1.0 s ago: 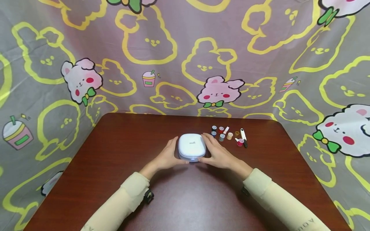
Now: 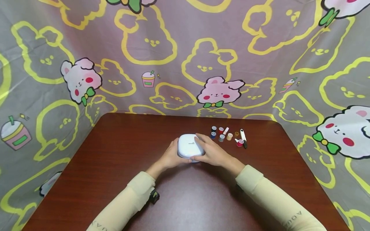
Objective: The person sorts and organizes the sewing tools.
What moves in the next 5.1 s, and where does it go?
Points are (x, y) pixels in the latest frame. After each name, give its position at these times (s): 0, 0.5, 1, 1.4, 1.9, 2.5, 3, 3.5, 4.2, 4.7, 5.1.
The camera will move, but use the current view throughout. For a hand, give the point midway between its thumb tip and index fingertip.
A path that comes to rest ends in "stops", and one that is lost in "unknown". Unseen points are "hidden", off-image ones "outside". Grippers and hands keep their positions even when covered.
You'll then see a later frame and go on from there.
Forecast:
right hand: (193, 148) (192, 148) (192, 149) (192, 149) (192, 148) (193, 147) (193, 143) (194, 140) (196, 133) (199, 122) (203, 123)

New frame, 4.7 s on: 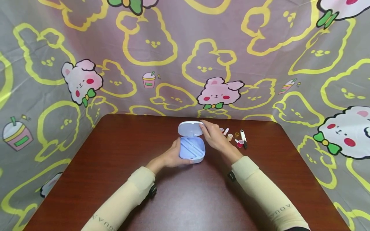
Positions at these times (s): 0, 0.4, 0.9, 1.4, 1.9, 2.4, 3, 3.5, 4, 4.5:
right hand: (199, 123) (203, 123) (205, 128) (205, 130) (200, 135) (195, 143) (191, 149) stops

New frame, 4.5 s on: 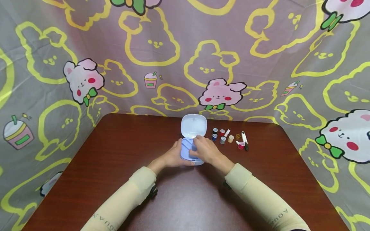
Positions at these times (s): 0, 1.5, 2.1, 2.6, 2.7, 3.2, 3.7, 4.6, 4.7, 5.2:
light blue sewing box with hinged lid: (193, 141) (193, 133) (193, 134) (193, 136) (193, 137) (193, 139) (193, 141) stops
blue plastic insert tray: (191, 149) (193, 147) (193, 148) (194, 151) (193, 151) (194, 156) (194, 161) (194, 173) (194, 174) (194, 182)
right hand: (192, 149) (196, 147) (197, 148) (197, 151) (197, 151) (197, 156) (197, 162) (198, 172) (198, 173) (197, 182)

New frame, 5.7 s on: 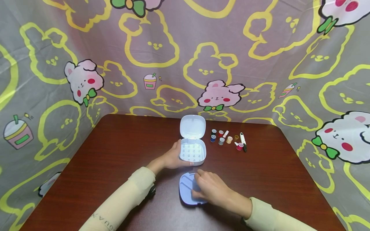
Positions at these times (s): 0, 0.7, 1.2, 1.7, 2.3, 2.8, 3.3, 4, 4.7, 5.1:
right hand: (195, 188) (193, 190) (192, 185) (194, 171) (205, 154) (216, 143) (221, 140) (221, 140) (219, 142) (218, 143)

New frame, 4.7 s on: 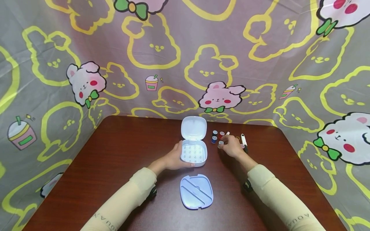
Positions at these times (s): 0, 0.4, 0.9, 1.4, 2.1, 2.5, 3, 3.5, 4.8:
gray thread spool: (221, 144) (219, 145) (216, 147) (212, 144) (207, 144) (202, 143) (196, 142) (191, 143) (187, 144)
right hand: (220, 143) (219, 144) (215, 145) (213, 142) (207, 142) (202, 141) (196, 141) (190, 142) (185, 145)

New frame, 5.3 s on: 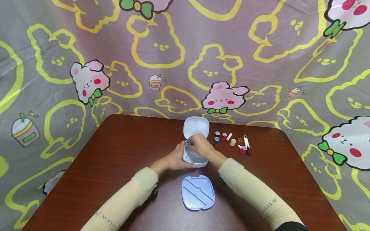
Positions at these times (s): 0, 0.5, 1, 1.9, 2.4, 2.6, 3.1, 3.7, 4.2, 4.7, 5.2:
right hand: (186, 145) (186, 145) (187, 147) (189, 147) (197, 149) (199, 149) (203, 150) (214, 149) (226, 146) (238, 145) (242, 146)

